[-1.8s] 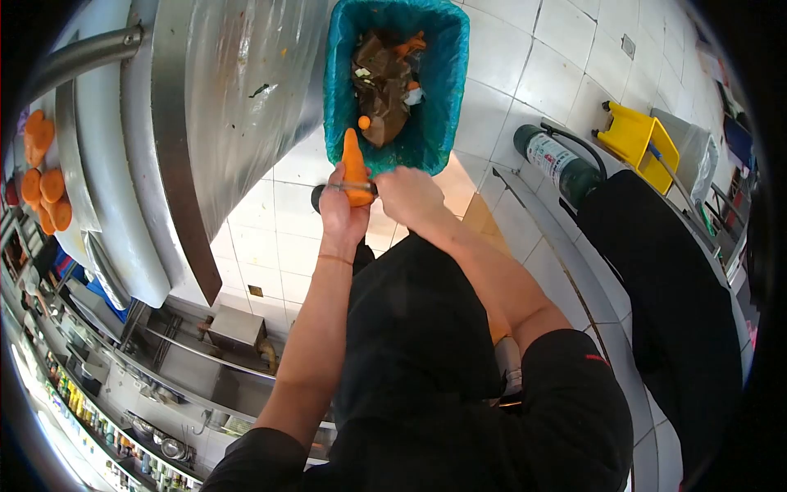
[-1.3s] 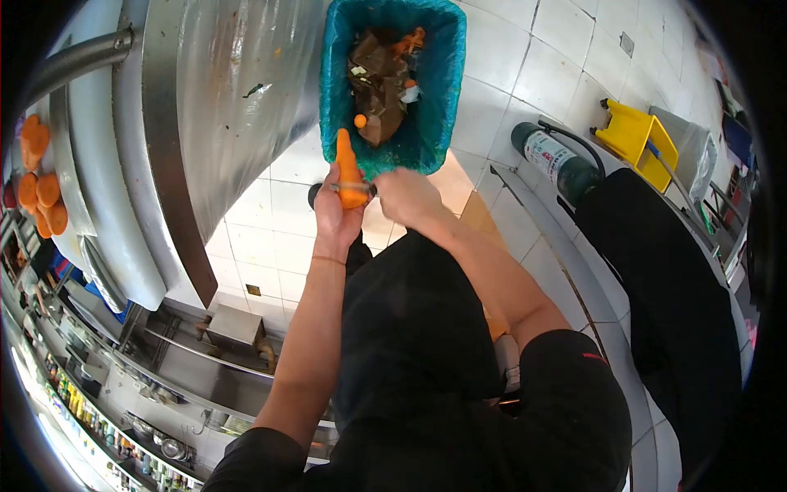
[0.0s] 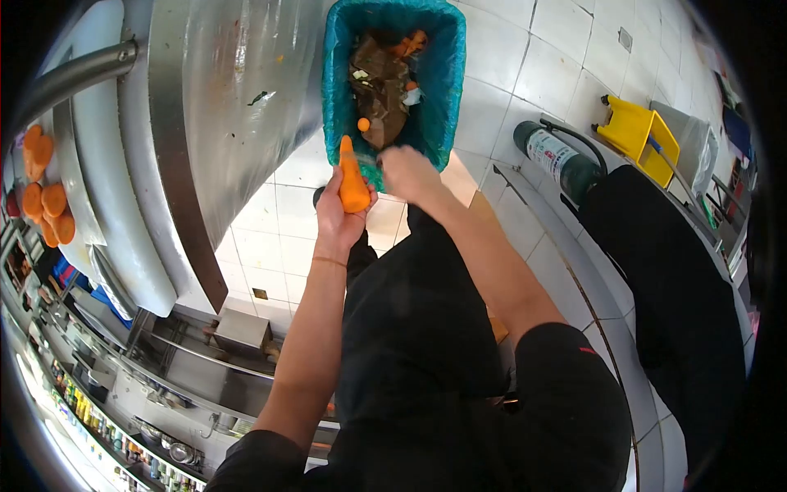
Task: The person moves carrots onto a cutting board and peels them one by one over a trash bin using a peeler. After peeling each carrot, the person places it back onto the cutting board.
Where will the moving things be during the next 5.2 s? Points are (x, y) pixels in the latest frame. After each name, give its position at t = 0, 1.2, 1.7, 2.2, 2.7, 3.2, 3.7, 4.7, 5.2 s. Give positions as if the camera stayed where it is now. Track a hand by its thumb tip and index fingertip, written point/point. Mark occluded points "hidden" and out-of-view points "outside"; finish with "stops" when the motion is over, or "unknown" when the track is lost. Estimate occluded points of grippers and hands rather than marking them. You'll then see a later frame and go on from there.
metal vegetable peeler: (370, 160) (418, 141) (389, 159) (394, 133) (371, 184) (384, 117) (369, 178) (367, 133) (365, 187)
large long carrot: (352, 178) (46, 192) (60, 206) stops
medium tapered carrot: hidden (14, 259) (26, 223) hidden (357, 170) (370, 169) (356, 156) (358, 177) (359, 170)
left hand: (334, 165)/(354, 164) (58, 230)/(36, 211) (23, 169)/(32, 179) unknown
right hand: (390, 170)/(387, 165) (415, 159)/(426, 143) (382, 186)/(398, 165) (383, 163)/(400, 156) (401, 190)/(399, 182) (401, 131)/(403, 124) (395, 180)/(388, 175) (392, 142)/(391, 139) (393, 193)/(392, 191)

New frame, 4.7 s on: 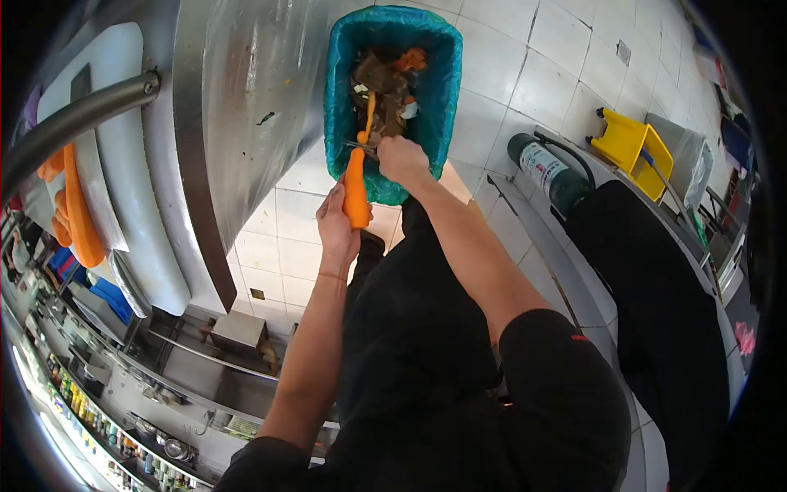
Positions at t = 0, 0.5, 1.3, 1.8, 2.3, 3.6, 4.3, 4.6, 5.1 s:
metal vegetable peeler: (365, 148) (362, 200) (361, 198) (364, 194) (367, 155) (352, 200) (364, 184) (357, 202) (355, 203)
right hand: (388, 157)/(387, 153) (388, 206)/(386, 204) (386, 204)/(385, 201) (387, 196)/(385, 192) (384, 170)/(385, 167) (377, 203)/(378, 204) (383, 189)/(383, 186) (382, 203)/(383, 201) (378, 205)/(379, 203)

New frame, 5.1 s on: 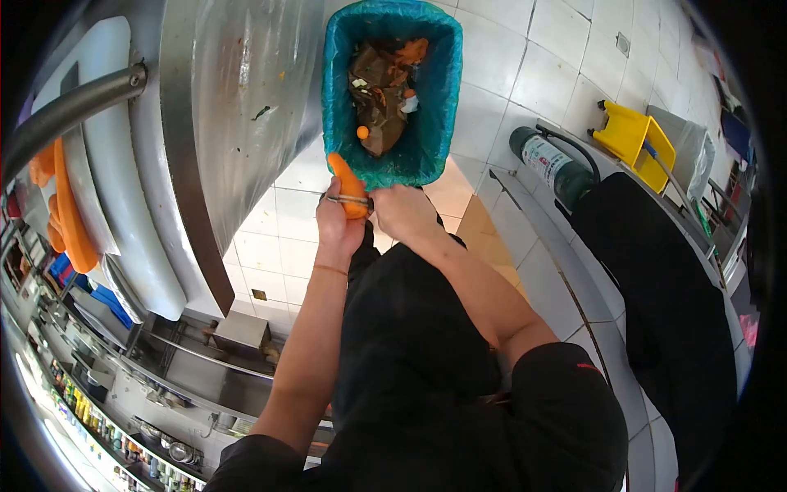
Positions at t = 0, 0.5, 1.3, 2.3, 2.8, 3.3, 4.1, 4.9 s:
metal vegetable peeler: (357, 199) (354, 150) (360, 179) (336, 209) (390, 119) (347, 170) (322, 316) (348, 280)
medium tapered carrot: (349, 187) (359, 198) (352, 195) (325, 293) (54, 269) (44, 177) stops
short tapered carrot: hidden hidden hidden (64, 220) (64, 220) (74, 211) (317, 231) (339, 226)
left hand: (333, 176)/(351, 173) (339, 187)/(362, 184) (332, 181)/(351, 179) (285, 301)/(328, 299) (42, 276)/(43, 251) (32, 218)/(35, 219) (269, 249)/(297, 233) (307, 228)/(330, 222)
right hand: (381, 201)/(381, 199) (379, 161)/(379, 157) (379, 186)/(383, 186) (373, 227)/(369, 214) (400, 156)/(417, 139) (348, 204)/(365, 186) (370, 326)/(370, 310) (386, 278)/(388, 275)

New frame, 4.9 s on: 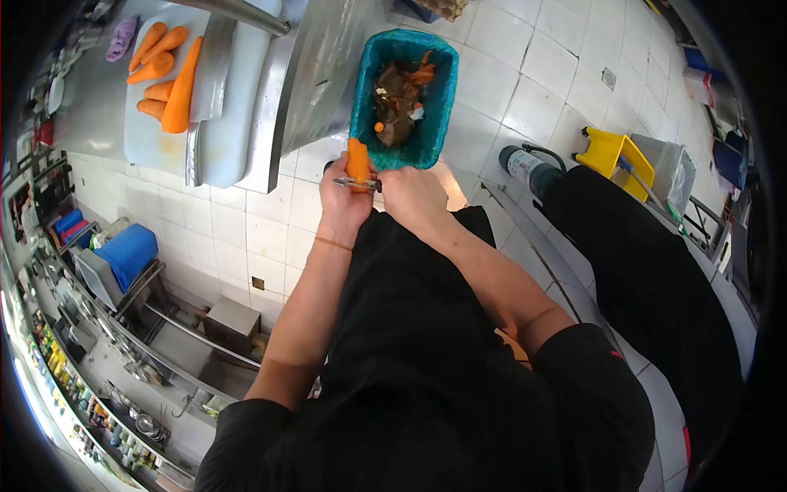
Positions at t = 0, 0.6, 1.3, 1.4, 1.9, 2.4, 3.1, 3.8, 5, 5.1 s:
metal vegetable peeler: (363, 183) (375, 133) (365, 169) (369, 147) (364, 177) (374, 141) (371, 139) (369, 125) (368, 162) (370, 160)
short tapered carrot: (358, 166) (358, 165) (360, 164) (360, 171) (359, 167) (358, 173) (357, 176) (362, 171) (362, 153) (365, 152)
left hand: (341, 149)/(357, 147) (345, 143)/(362, 144) (341, 146)/(358, 142) (343, 148)/(361, 146) (340, 144)/(358, 143) (346, 147)/(367, 147) (348, 153)/(368, 152) (351, 147)/(372, 147) (350, 132)/(368, 131) (350, 132)/(367, 130)
right hand: (389, 182)/(390, 186) (392, 142)/(391, 143) (388, 168)/(390, 171) (387, 152)/(388, 153) (389, 180)/(386, 181) (394, 146)/(393, 145) (389, 148)/(389, 148) (387, 135)/(388, 136) (392, 167)/(390, 167) (393, 167)/(392, 168)

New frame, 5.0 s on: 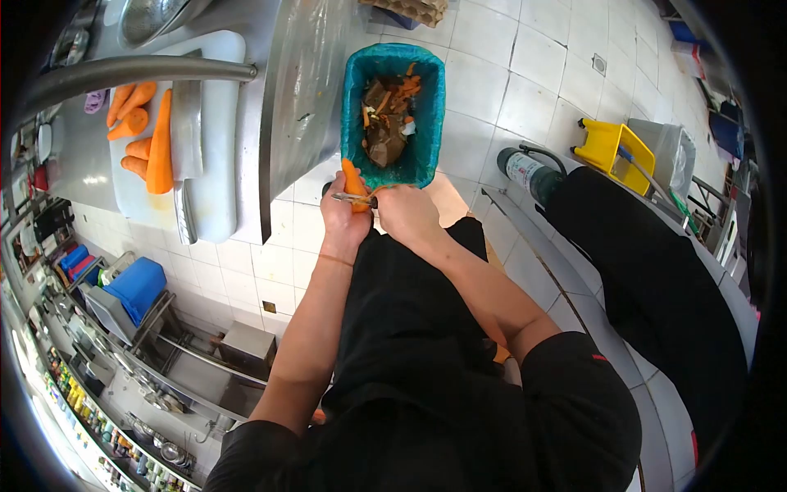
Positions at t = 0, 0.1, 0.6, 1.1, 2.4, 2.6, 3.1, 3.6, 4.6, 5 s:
metal vegetable peeler: (360, 198) (362, 196) (370, 169) (374, 138) (165, 64) (181, 47) (241, 135) (343, 186) (364, 140) (360, 185)
short tapered carrot: (354, 186) (357, 185) (353, 185) (358, 183) (151, 112) stops
slender carrot: (119, 101) (119, 101) (119, 101) (119, 101) (119, 101) (117, 94) (88, 151) (342, 163) (355, 174) (356, 176)
left hand: (338, 168)/(357, 164) (339, 168)/(356, 163) (339, 160)/(361, 159) (345, 163)/(369, 161) (135, 130)/(132, 109) (124, 91)/(125, 72) (76, 176)/(82, 141) (316, 143)/(341, 146) (342, 156)/(361, 160) (340, 160)/(350, 159)
right hand: (385, 201)/(384, 201) (387, 201)/(386, 201) (388, 175)/(387, 175) (391, 149)/(394, 149) (155, 91)/(166, 95) (171, 70)/(185, 65) (212, 144)/(240, 146) (366, 190)/(370, 187) (382, 147)/(382, 146) (378, 189)/(378, 190)

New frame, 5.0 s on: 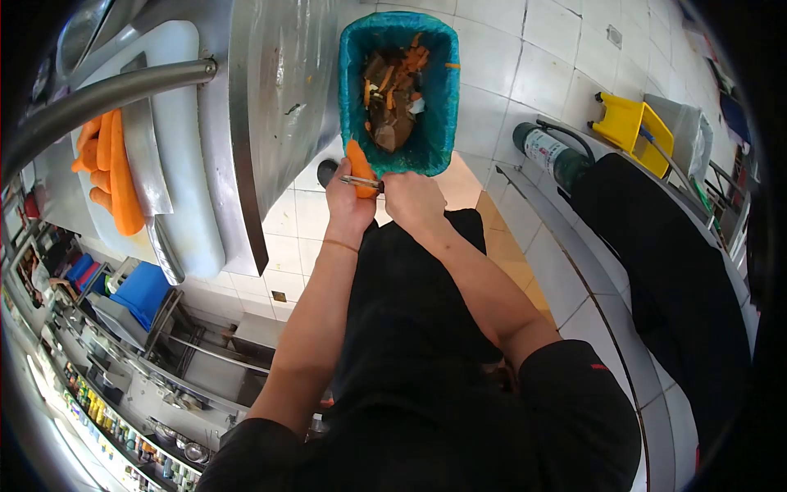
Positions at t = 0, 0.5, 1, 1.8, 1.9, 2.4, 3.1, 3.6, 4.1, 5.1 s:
metal vegetable peeler: (368, 183) (362, 122) (367, 186) (368, 158) (365, 139) (364, 188) (370, 185) (366, 184) (355, 133) (359, 165)
slender carrot: (362, 170) (365, 175) (361, 170) (361, 180) (357, 180) (354, 172) (361, 172) (350, 169) (352, 177) (341, 185)
left hand: (342, 154)/(354, 152) (347, 158)/(364, 157) (340, 157)/(354, 154) (341, 160)/(359, 160) (338, 163)/(357, 161) (336, 159)/(355, 156) (339, 161)/(357, 158) (330, 155)/(349, 152) (333, 160)/(353, 160) (317, 168)/(344, 164)
right hand: (390, 187)/(390, 188) (384, 130)/(386, 129) (392, 184)/(390, 184) (389, 168)/(390, 168) (386, 148)/(386, 148) (389, 190)/(391, 191) (395, 190)/(395, 189) (392, 188)/(389, 185) (381, 146)/(379, 145) (384, 171)/(383, 168)

